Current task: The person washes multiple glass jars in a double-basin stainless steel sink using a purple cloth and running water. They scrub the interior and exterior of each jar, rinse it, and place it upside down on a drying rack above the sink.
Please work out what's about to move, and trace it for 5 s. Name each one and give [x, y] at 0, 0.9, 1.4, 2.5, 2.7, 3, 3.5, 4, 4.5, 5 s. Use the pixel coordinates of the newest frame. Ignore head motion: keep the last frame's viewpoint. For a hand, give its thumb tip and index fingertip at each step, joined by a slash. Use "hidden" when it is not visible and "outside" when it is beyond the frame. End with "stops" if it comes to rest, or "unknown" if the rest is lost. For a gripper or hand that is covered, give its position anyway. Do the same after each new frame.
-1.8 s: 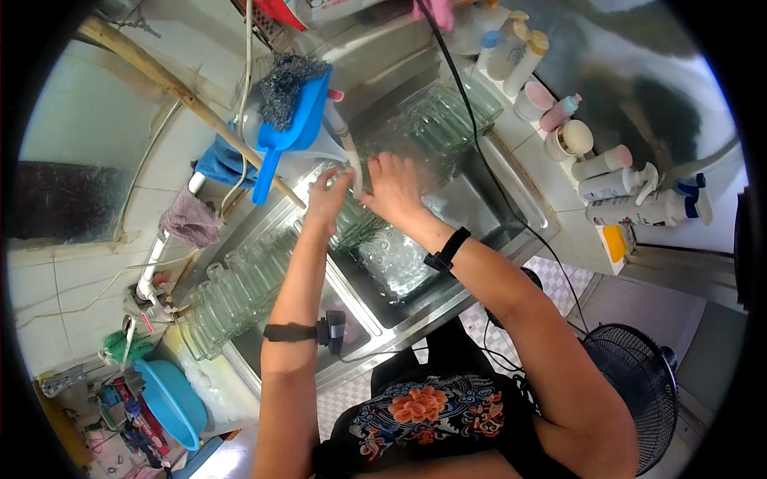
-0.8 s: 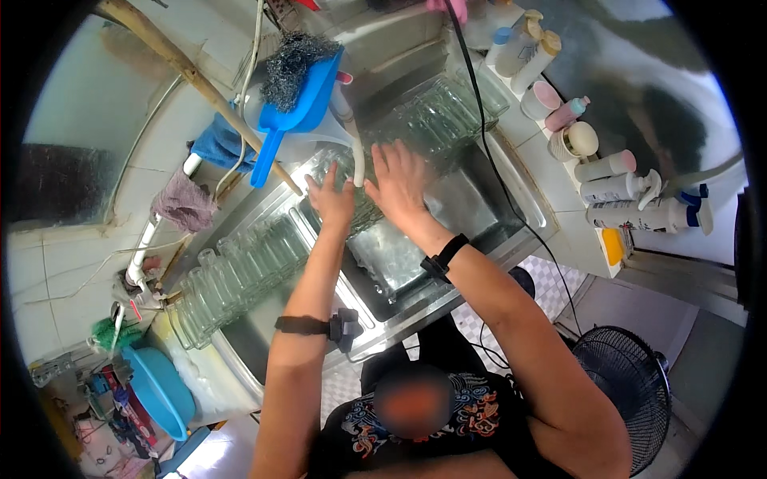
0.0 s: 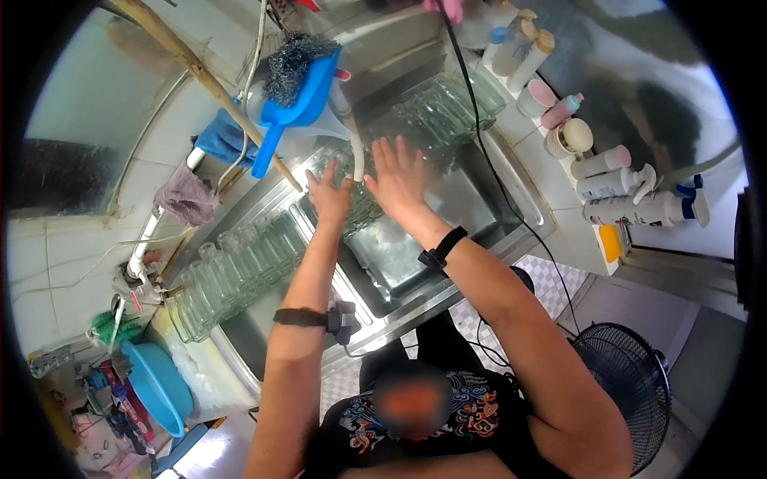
purple cloth: hidden hidden [333, 305] [333, 305] [333, 305] [333, 305] [333, 305] [333, 305] [333, 305] [347, 284]
left hand: [351, 177]/[333, 159] [314, 170]/[307, 170] [283, 285]/[291, 274] [234, 373]/[240, 366] [236, 367]/[241, 359] [238, 363]/[245, 354] [239, 378]/[246, 369] [241, 376]/[248, 367] [270, 337]/[278, 331] [331, 304]/[337, 309]
right hand: [369, 176]/[379, 144] [405, 209]/[408, 189] [388, 310]/[384, 305] [308, 281]/[307, 272] [324, 124]/[333, 110] [409, 110]/[412, 81] [392, 101]/[389, 41] [406, 88]/[398, 45] [328, 336]/[331, 315] [342, 296]/[354, 285]

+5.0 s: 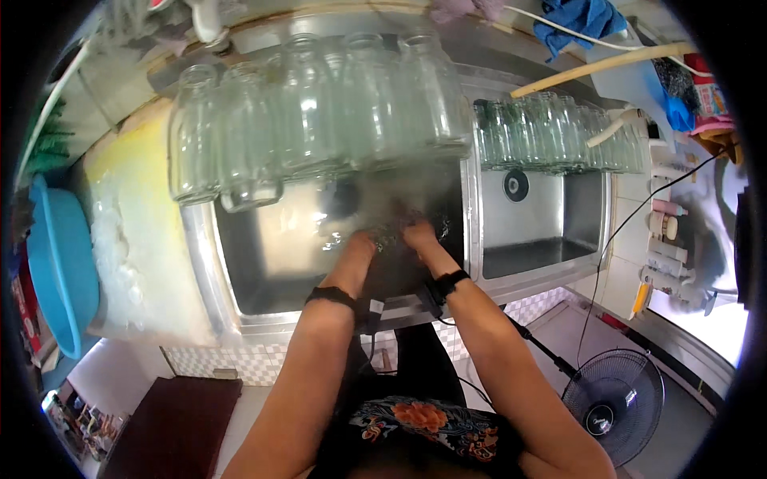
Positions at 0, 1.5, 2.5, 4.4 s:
purple cloth: [410, 218] [357, 223] [399, 226] [424, 231]
clear glass jar: hidden [352, 230] [375, 246] [545, 193]
left hand: [367, 232]/[362, 240] [326, 211]/[326, 209] [346, 221]/[364, 225] [353, 220]/[352, 222]
right hand: [395, 228]/[407, 221] [362, 196]/[353, 202] [393, 242]/[399, 226] [430, 247]/[418, 217]

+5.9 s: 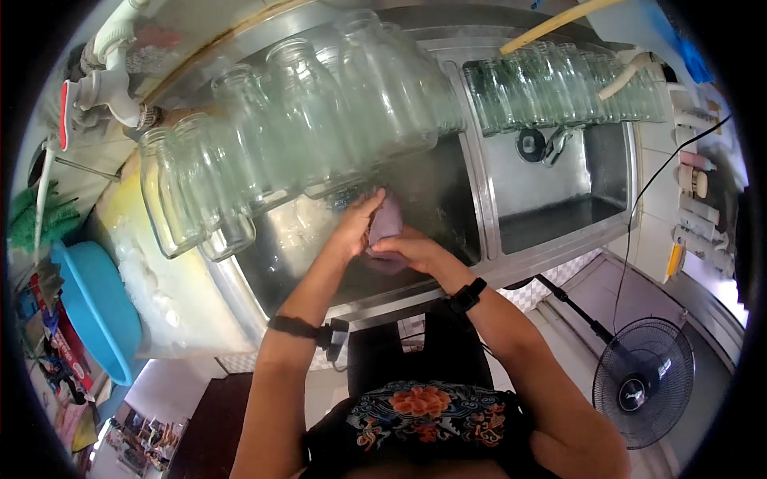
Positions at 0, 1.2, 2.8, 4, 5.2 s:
purple cloth: [386, 228] [404, 243] [418, 233] [394, 198] [397, 236]
clear glass jar: [379, 225] [515, 206] [505, 173] stops
clear glass jar: hidden hidden [397, 205] [386, 222] [380, 221]
left hand: [379, 190]/[385, 193] [496, 183]/[492, 177] [392, 201]/[386, 189] [395, 247]/[386, 242] [370, 185]/[386, 196]
right hand: [378, 245]/[374, 234] [417, 258]/[420, 243] [432, 219]/[419, 212] [387, 189]/[382, 193] [404, 238]/[406, 217]

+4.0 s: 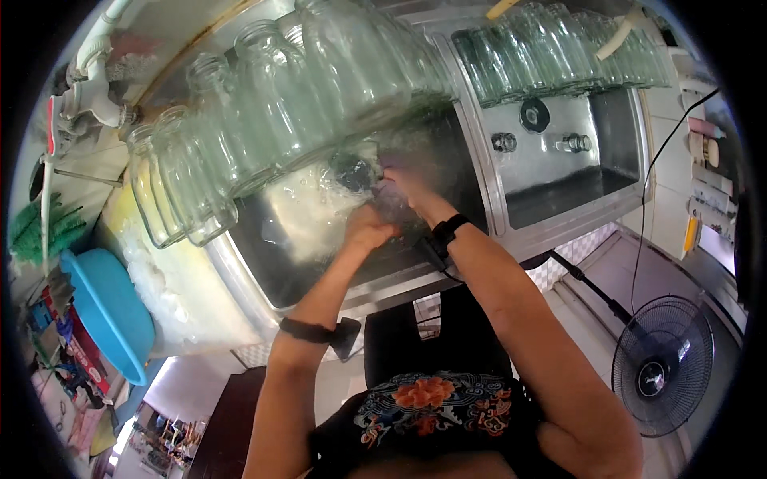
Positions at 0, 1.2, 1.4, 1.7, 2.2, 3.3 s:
purple cloth: [393, 182] [396, 219] [431, 185] [418, 225] [411, 217] [428, 186]
clear glass jar: [385, 206] [379, 205] [393, 205] [397, 206] [524, 179] [528, 177]
left hand: [397, 231]/[387, 227] [366, 169]/[384, 180] [367, 174]/[394, 183] [371, 178]/[400, 184] [532, 172]/[513, 169] [380, 178]/[378, 178]
right hand: [385, 172]/[380, 177] [403, 220]/[403, 199] [419, 199]/[426, 191] [421, 231]/[425, 225] [420, 230]/[421, 218] [428, 213]/[432, 172]

